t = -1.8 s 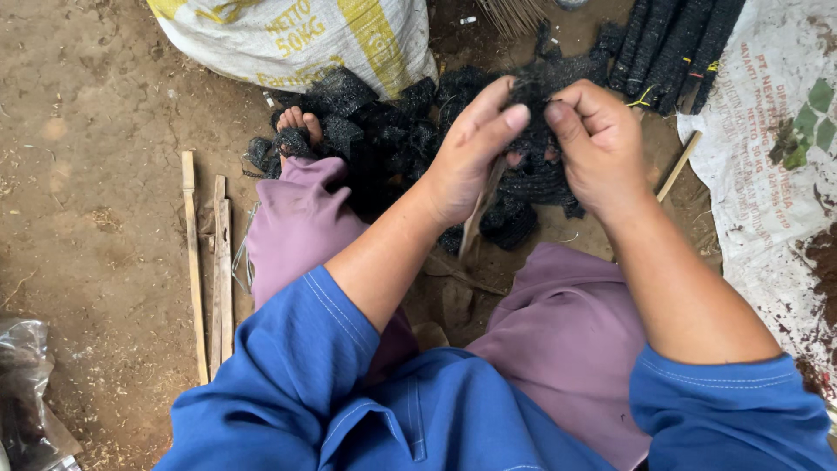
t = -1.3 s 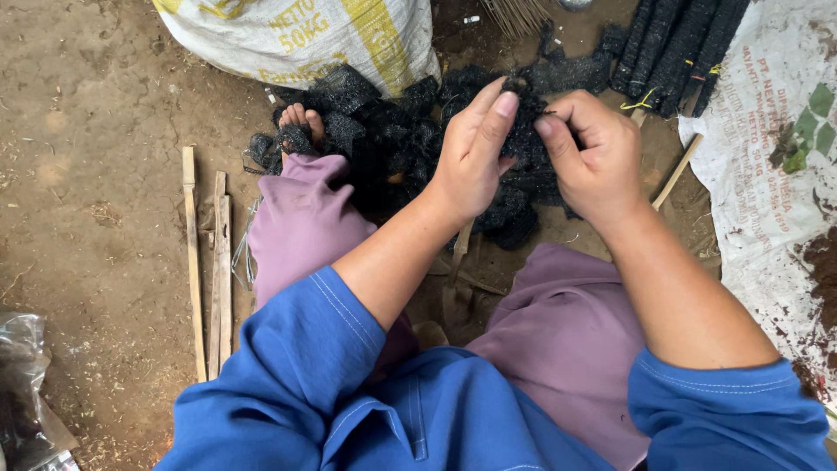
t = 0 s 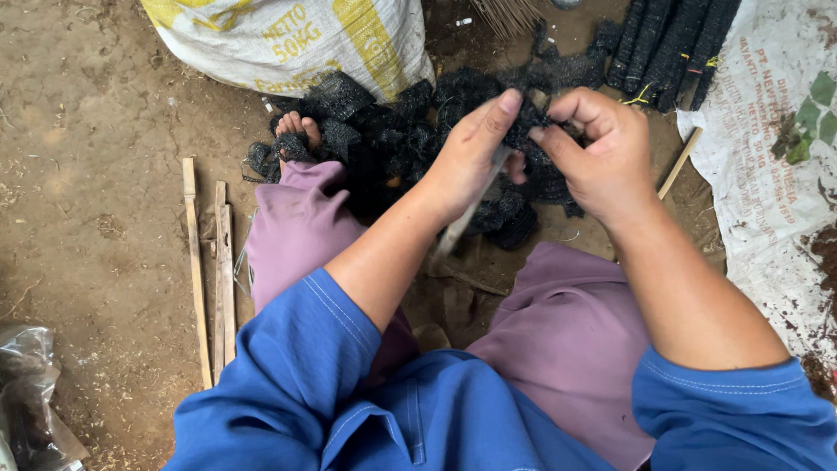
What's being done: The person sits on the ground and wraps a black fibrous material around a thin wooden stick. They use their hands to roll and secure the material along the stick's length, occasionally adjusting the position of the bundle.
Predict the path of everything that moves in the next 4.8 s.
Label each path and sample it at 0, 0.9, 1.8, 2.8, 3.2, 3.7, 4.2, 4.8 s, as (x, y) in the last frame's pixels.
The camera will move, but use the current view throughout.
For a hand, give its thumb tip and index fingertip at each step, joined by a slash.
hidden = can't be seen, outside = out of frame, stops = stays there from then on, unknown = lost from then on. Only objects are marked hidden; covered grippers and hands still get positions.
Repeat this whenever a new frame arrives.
thin wooden stick: (487, 181) (506, 154) (498, 156) (489, 189) (509, 162) (492, 182) (506, 156) (494, 168)
black fibrous mesh strip: (527, 124) (535, 110) (528, 104) (536, 127) (564, 104) (549, 102) (558, 107) (546, 102)
left hand: (508, 95)/(532, 117) (506, 103)/(530, 111) (515, 103)/(528, 129) (514, 96)/(531, 154) (526, 129)/(531, 122) (512, 110)/(521, 109) (547, 151)/(537, 119) (518, 110)/(530, 130)
right hand: (536, 134)/(546, 128) (527, 125)/(550, 117) (522, 128)/(545, 117) (533, 150)/(535, 126) (547, 126)/(572, 115) (538, 138)/(554, 117) (544, 124)/(571, 119) (534, 129)/(558, 120)

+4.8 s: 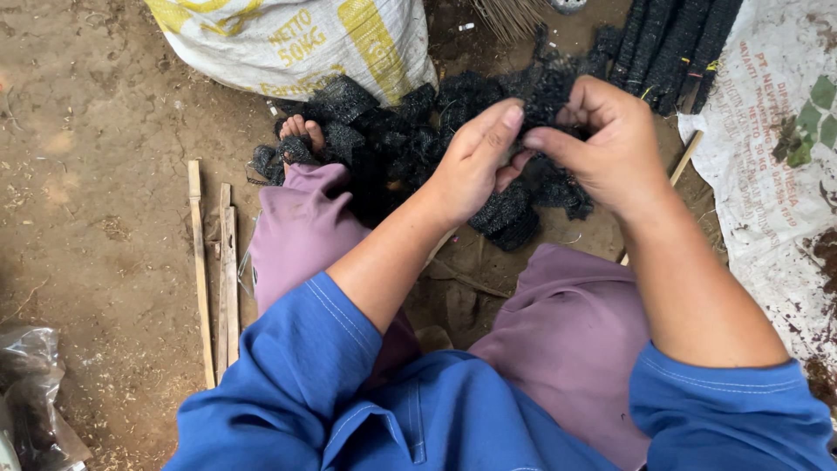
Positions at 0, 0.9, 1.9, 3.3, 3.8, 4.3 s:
thin wooden stick: (494, 170) (499, 177) (492, 221) (480, 203) (492, 195) (502, 159)
black fibrous mesh strip: (545, 105) (549, 113) (561, 167) (543, 122) (529, 130) (539, 119)
left hand: (518, 112)/(531, 132) (546, 135)/(539, 125) (545, 168)/(548, 180) (517, 108)/(550, 94) (482, 93)/(542, 116) (513, 112)/(511, 140)
right hand: (534, 131)/(558, 123) (557, 111)/(583, 111) (580, 165)/(562, 142) (544, 147)/(553, 132) (538, 153)/(528, 131) (546, 144)/(557, 141)

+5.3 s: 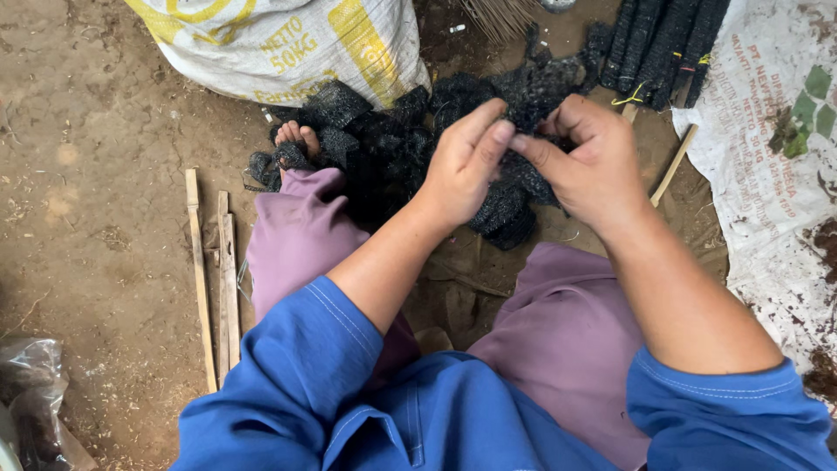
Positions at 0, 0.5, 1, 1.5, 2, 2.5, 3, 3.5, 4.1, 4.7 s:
thin wooden stick: (490, 164) (463, 157) (468, 175) (481, 183) (500, 147) (499, 151) (508, 155) (490, 143) (502, 148) (487, 146)
black fibrous mesh strip: (526, 111) (501, 104) (502, 107) (503, 116) (534, 88) (536, 90) (548, 93) (522, 97) (535, 113) (518, 109)
left hand: (503, 120)/(514, 122) (447, 77)/(481, 135) (455, 68)/(509, 114) (469, 80)/(527, 135) (492, 106)/(497, 144) (479, 87)/(508, 165) (489, 104)/(524, 146) (475, 92)/(499, 155) (509, 120)/(508, 155) (487, 103)/(496, 155)
right hand: (513, 138)/(531, 134) (524, 131)/(524, 130) (522, 128)/(525, 115) (509, 141)/(498, 130) (532, 118)/(539, 115) (536, 130)/(537, 126) (537, 131)/(527, 117) (554, 124)/(551, 119) (520, 167)/(536, 147) (545, 128)/(545, 123)

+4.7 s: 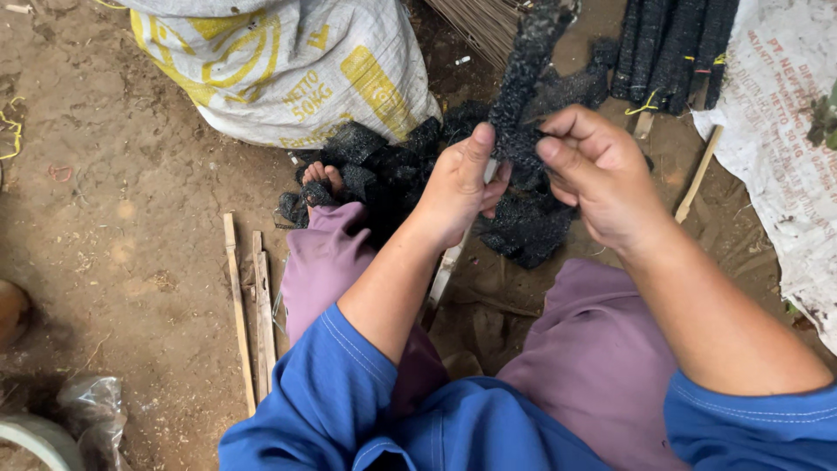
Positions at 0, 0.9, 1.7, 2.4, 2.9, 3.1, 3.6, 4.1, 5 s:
thin wooden stick: (492, 167) (510, 182) (493, 164) (508, 183) (486, 164) (469, 160) (485, 174) (477, 175) (491, 182)
black fibrous mesh strip: (517, 131) (533, 132) (514, 130) (527, 136) (504, 133) (494, 136) (500, 137) (496, 148) (509, 154)
left hand: (485, 128)/(504, 174) (496, 130)/(525, 177) (486, 125)/(502, 165) (470, 123)/(531, 186) (475, 126)/(504, 155) (443, 113)/(486, 155) (496, 135)/(512, 146) (490, 129)/(506, 154) (489, 129)/(532, 158)
right hand: (544, 147)/(545, 141) (536, 157)/(536, 146) (534, 148)/(538, 144) (529, 167)/(515, 145) (527, 150)/(535, 149) (543, 142)/(548, 144) (524, 147)/(529, 148) (515, 158)/(524, 155) (540, 153)/(543, 139)

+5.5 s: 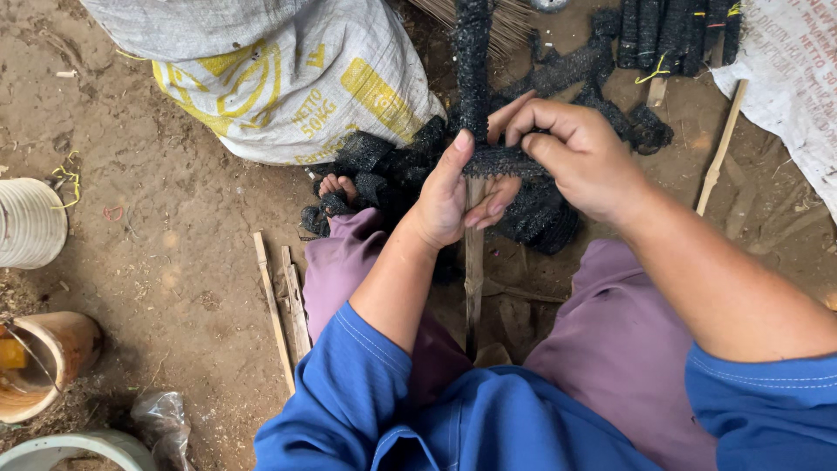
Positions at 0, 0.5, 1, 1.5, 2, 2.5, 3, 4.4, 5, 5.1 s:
thin wooden stick: (473, 181) (473, 180) (497, 156) (466, 142) (482, 168) (498, 154) (482, 167) (466, 156) (463, 167) (466, 167)
black fibrous mesh strip: (489, 154) (480, 144) (498, 114) (487, 116) (490, 129) (514, 121) (486, 128) (470, 135) (466, 147) (469, 148)
left hand: (456, 129)/(523, 158) (456, 126)/(512, 173) (478, 128)/(506, 111) (463, 130)/(472, 156) (446, 132)/(485, 202) (471, 146)/(512, 144) (434, 133)/(504, 180) (436, 138)/(485, 121) (421, 122)/(490, 137) (427, 121)/(498, 135)
right hand: (525, 145)/(513, 148) (504, 159)/(492, 140) (505, 134)/(501, 125) (514, 131)/(521, 129) (501, 152)/(490, 148) (507, 139)/(498, 142) (501, 151)/(496, 150) (483, 154)/(493, 142) (479, 151)/(486, 145) (481, 155)/(481, 146)

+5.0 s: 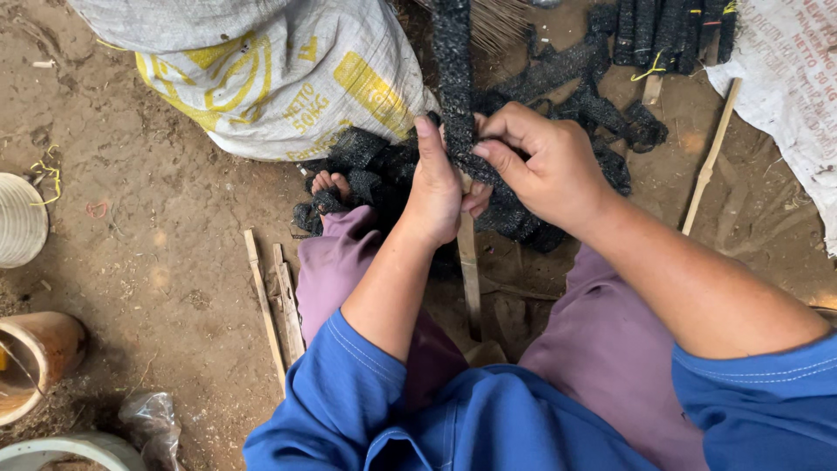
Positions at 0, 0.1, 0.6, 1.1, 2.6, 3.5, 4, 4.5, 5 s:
thin wooden stick: (460, 164) (464, 164) (474, 153) (454, 159) (476, 157) (494, 160) (470, 150) (458, 149) (465, 159)
black fibrous mesh strip: (464, 144) (467, 145) (487, 119) (468, 130) (485, 120) (503, 120) (482, 120) stops
left hand: (418, 118)/(488, 133) (424, 116)/(497, 131) (466, 120)/(493, 137) (443, 109)/(474, 127) (465, 122)/(489, 136) (469, 121)/(513, 127) (451, 121)/(481, 150) (430, 108)/(472, 147) (440, 113)/(480, 173)
right hand: (478, 148)/(485, 141) (480, 152)/(480, 143) (495, 133)/(502, 132) (491, 150)/(509, 147) (493, 142)/(507, 148) (506, 141)/(511, 122) (495, 153)/(499, 148) (516, 119)/(507, 134) (499, 141)/(501, 155)

